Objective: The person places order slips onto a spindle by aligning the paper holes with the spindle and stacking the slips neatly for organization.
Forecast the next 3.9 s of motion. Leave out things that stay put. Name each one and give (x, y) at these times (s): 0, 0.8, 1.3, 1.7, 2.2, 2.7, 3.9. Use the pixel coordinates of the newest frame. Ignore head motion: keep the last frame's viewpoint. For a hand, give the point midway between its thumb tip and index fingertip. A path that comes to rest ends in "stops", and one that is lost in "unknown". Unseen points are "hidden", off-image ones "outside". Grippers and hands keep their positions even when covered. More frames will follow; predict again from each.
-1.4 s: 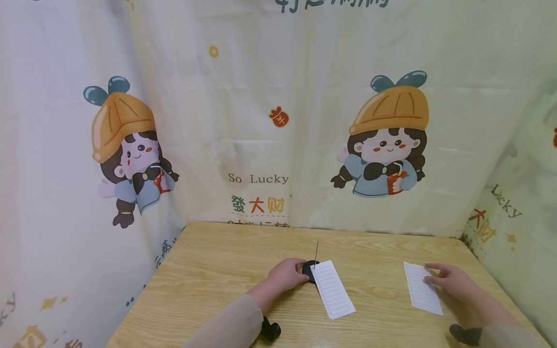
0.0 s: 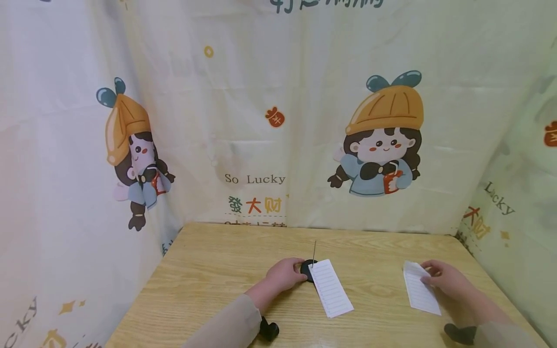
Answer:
white lined order slip: (421, 288) (416, 285) (409, 284) (399, 280) (382, 273) (359, 266) (334, 264)
left hand: (306, 273) (306, 272) (306, 273) (306, 274) (307, 273) (306, 274) (309, 249)
right hand: (424, 276) (423, 269) (414, 268) (405, 262) (388, 254) (364, 247) (339, 244)

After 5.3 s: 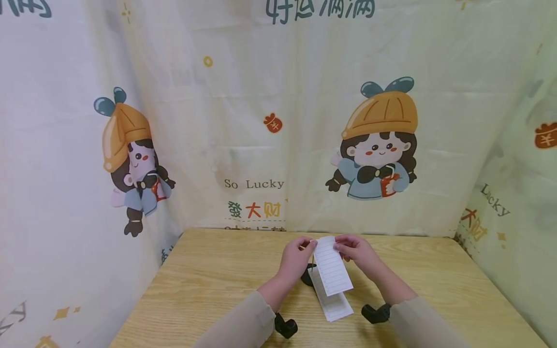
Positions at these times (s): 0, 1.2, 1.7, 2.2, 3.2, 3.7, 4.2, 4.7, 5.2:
white lined order slip: (332, 266) (330, 265) (328, 265) (328, 264) (329, 267) (328, 271) (329, 275) (328, 278) (330, 287)
left hand: (317, 244) (317, 245) (315, 245) (314, 245) (313, 247) (313, 252) (312, 256) (311, 260) (310, 268)
right hand: (335, 245) (337, 256) (337, 257) (337, 257) (336, 259) (336, 265) (336, 270) (336, 275) (337, 283)

